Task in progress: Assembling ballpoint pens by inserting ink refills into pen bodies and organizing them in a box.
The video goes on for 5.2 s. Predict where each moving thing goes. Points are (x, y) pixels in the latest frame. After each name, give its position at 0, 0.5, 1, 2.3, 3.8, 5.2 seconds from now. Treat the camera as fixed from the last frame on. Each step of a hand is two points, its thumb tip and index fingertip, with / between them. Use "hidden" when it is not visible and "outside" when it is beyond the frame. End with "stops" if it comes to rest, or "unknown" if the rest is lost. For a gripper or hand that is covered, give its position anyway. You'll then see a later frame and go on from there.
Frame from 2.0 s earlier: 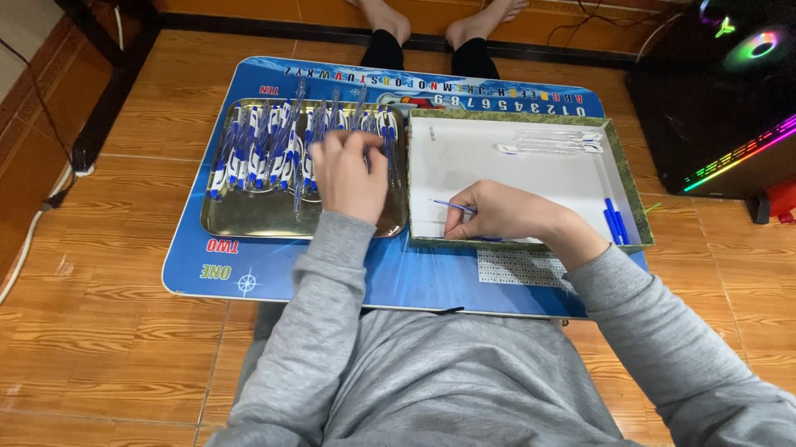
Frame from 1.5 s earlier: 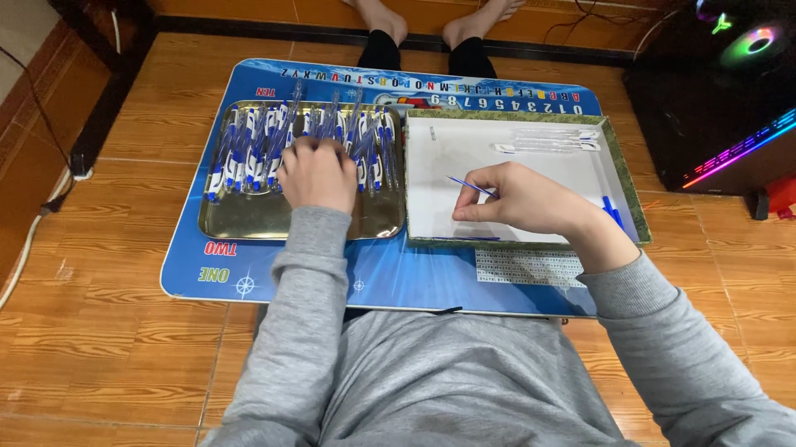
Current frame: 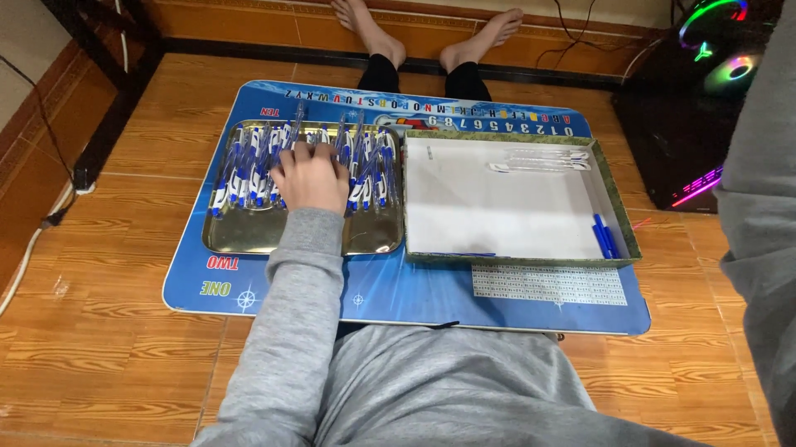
thin blue ink refill: hidden hidden hidden hidden (489, 141) (489, 109)
clear pen body with white clip: hidden hidden hidden (482, 141) (445, 152) (438, 170)
blue pen push-button piece: hidden hidden hidden (510, 132) (408, 115) (459, 119)
left hand: (332, 165)/(332, 157) (335, 170)/(332, 160) (324, 174)/(327, 150) (453, 150)/(453, 137) (435, 131)/(431, 140) (454, 149)/(447, 151)

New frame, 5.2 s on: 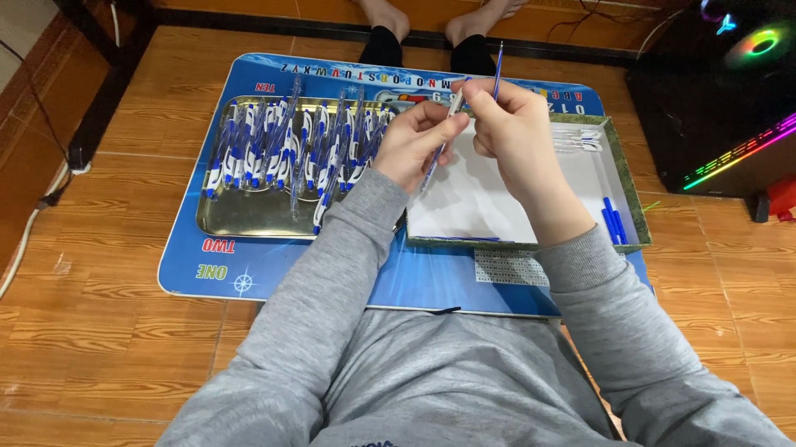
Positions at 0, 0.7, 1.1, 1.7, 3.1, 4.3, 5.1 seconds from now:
thin blue ink refill: (498, 75) (583, 164) (616, 207) (608, 224) (589, 110) (587, 137) (581, 142)
clear pen body with white clip: (440, 143) (440, 136) (438, 136) (435, 134) (524, 112) (545, 129) (544, 140)
blue pen push-button piece: (464, 87) (562, 188) (606, 233) (599, 242) hidden (601, 244) (601, 244)
thin blue ink refill: hidden hidden hidden hidden (507, 115) (505, 83) (506, 83)
left hand: (458, 120)/(450, 123) (449, 109)/(464, 119) (441, 105)/(459, 118) (435, 103)/(457, 116) (459, 128)/(467, 125) (453, 124)/(464, 125) (453, 123)/(464, 123)
right hand: (473, 89)/(456, 92) (560, 180)/(557, 170) (607, 227)/(599, 222) (597, 239)/(595, 244) (537, 127)/(517, 96) (578, 137)/(581, 125) (569, 154)/(578, 145)

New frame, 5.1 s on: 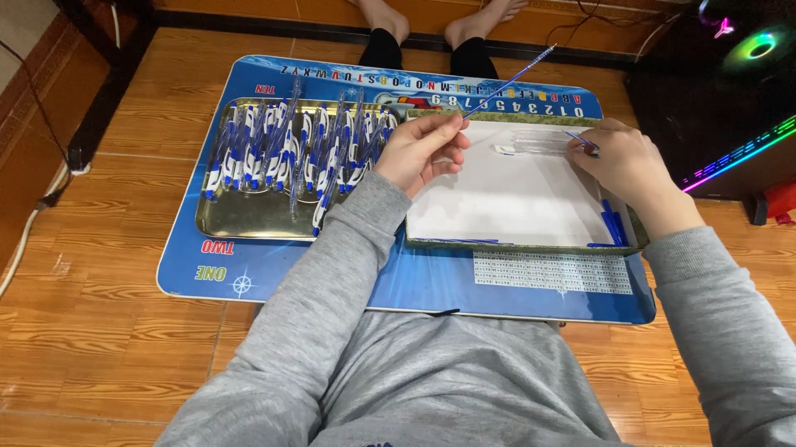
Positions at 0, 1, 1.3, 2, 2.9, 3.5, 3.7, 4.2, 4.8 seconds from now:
thin blue ink refill: (583, 142) (612, 76) (594, 40) hidden hidden (494, 72) (478, 157) (443, 210) (442, 212)
thin blue ink refill: (509, 82) (510, 85) (504, 84) (470, 48) (459, 50) (469, 91) (454, 169) (440, 233) (446, 239)
left hand: (456, 122)/(467, 122) (458, 123)/(467, 122) (463, 129)/(470, 128) (438, 105)/(449, 110) (436, 101)/(445, 103) (429, 107)/(441, 110) (410, 99)/(425, 107) (404, 98)/(426, 109) (378, 89)/(396, 102)
right hand: (572, 154)/(580, 144) (565, 86)/(559, 53) (548, 44)/(532, 39) (436, 130)/(426, 138) (428, 110)/(424, 128) (462, 93)/(462, 65) (465, 183)/(464, 177) (441, 234)/(443, 231) (442, 240)/(440, 238)

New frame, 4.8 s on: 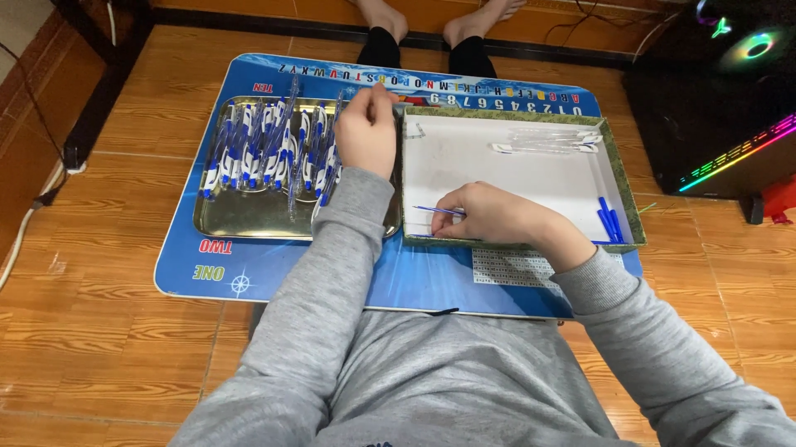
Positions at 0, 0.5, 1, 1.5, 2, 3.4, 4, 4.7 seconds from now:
thin blue ink refill: (442, 211) (521, 103) (529, 114) (501, 150) (516, 79) (510, 141) (499, 150) (530, 123)
clear pen body with white clip: hidden hidden (380, 119) (448, 119) (502, 132) (452, 133) (451, 143) (476, 150)
blue pen push-button piece: hidden hidden hidden (493, 150) (485, 141) (424, 80) (430, 90) (478, 104)
left hand: (377, 88)/(395, 101) (369, 119)/(366, 113) (381, 125)/(376, 126) (421, 97)/(413, 97) (474, 145)/(477, 139) (441, 108)/(433, 105) (442, 119)/(435, 114) (487, 144)/(476, 128)
right hand: (441, 239)/(440, 237) (514, 127)/(494, 128) (536, 90)/(500, 106) (498, 115)/(474, 142) (509, 95)/(486, 115) (494, 127)/(474, 121) (482, 137)/(465, 128) (525, 119)/(500, 120)

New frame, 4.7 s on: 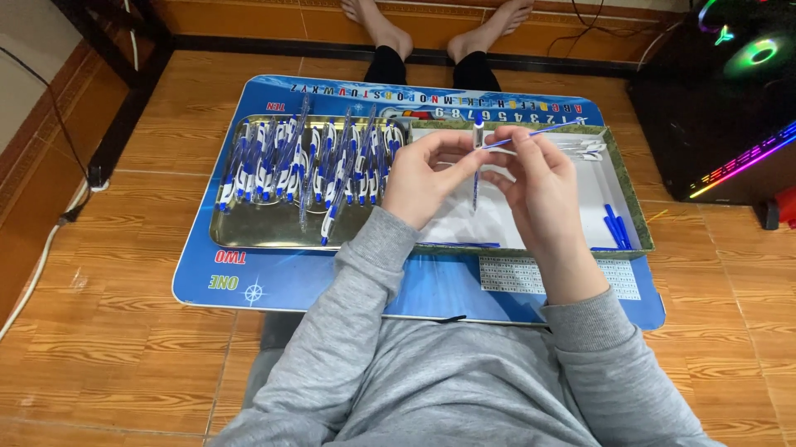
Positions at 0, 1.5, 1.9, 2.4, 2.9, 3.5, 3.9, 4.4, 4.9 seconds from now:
thin blue ink refill: (529, 134) (535, 142) (551, 147) (666, 111) (616, 221) (607, 218) (613, 213) (596, 181) (593, 110)
clear pen body with white clip: (476, 161) (471, 157) (482, 160) (479, 186) (450, 169) (457, 171) (459, 179) (505, 184) (518, 122)
blue pen push-button piece: (478, 117) (470, 106) (513, 125) (572, 150) (600, 240) stops
left hand: (487, 155)/(476, 140) (478, 149)/(471, 127) (492, 166)/(487, 145) (486, 179)/(494, 161) (451, 151)/(464, 141) (458, 154)/(471, 142) (459, 160)/(456, 117) (457, 160)/(459, 140) (457, 158)/(463, 146)
right hand: (524, 131)/(499, 132) (516, 137)/(501, 126) (522, 140)/(506, 123) (602, 122)/(592, 122) (598, 246)/(594, 241) (590, 247)/(600, 247) (598, 230)/(614, 240) (565, 193)/(545, 201) (529, 129)/(515, 107)

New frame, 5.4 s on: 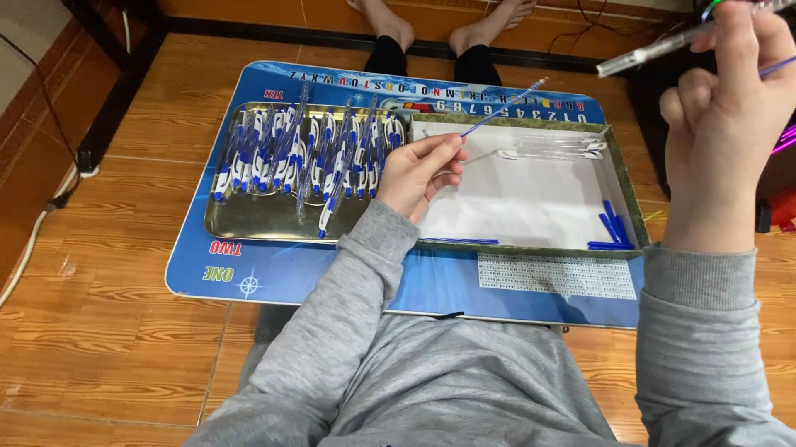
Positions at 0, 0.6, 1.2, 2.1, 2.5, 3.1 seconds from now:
thin blue ink refill: (774, 68) (575, 144) (573, 142) (472, 127) (426, 121) (477, 79)
clear pen body with white clip: (687, 38) (549, 154) (549, 158) (563, 161) stops
thin blue ink refill: (502, 108) (492, 98) (493, 98) (485, 95) (481, 102) (446, 85)
left hand: (453, 146)/(462, 138) (446, 141)/(454, 136) (445, 140)/(451, 132) (455, 147)/(461, 144) (451, 144)/(460, 146) (432, 138)/(435, 134)
right hand: (741, 15)/(738, 20) (557, 157)/(562, 148) (557, 167)/(558, 154) (447, 111)/(442, 118) (419, 126)/(425, 142) (462, 93)/(447, 98)

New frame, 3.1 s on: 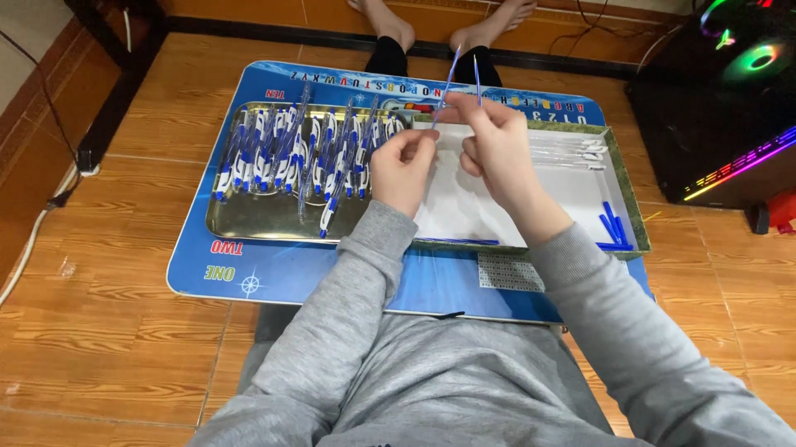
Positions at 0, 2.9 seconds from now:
thin blue ink refill: (446, 87) (462, 237)
left hand: (433, 139)/(436, 136) (391, 138)/(386, 109)
right hand: (463, 96)/(448, 100) outside

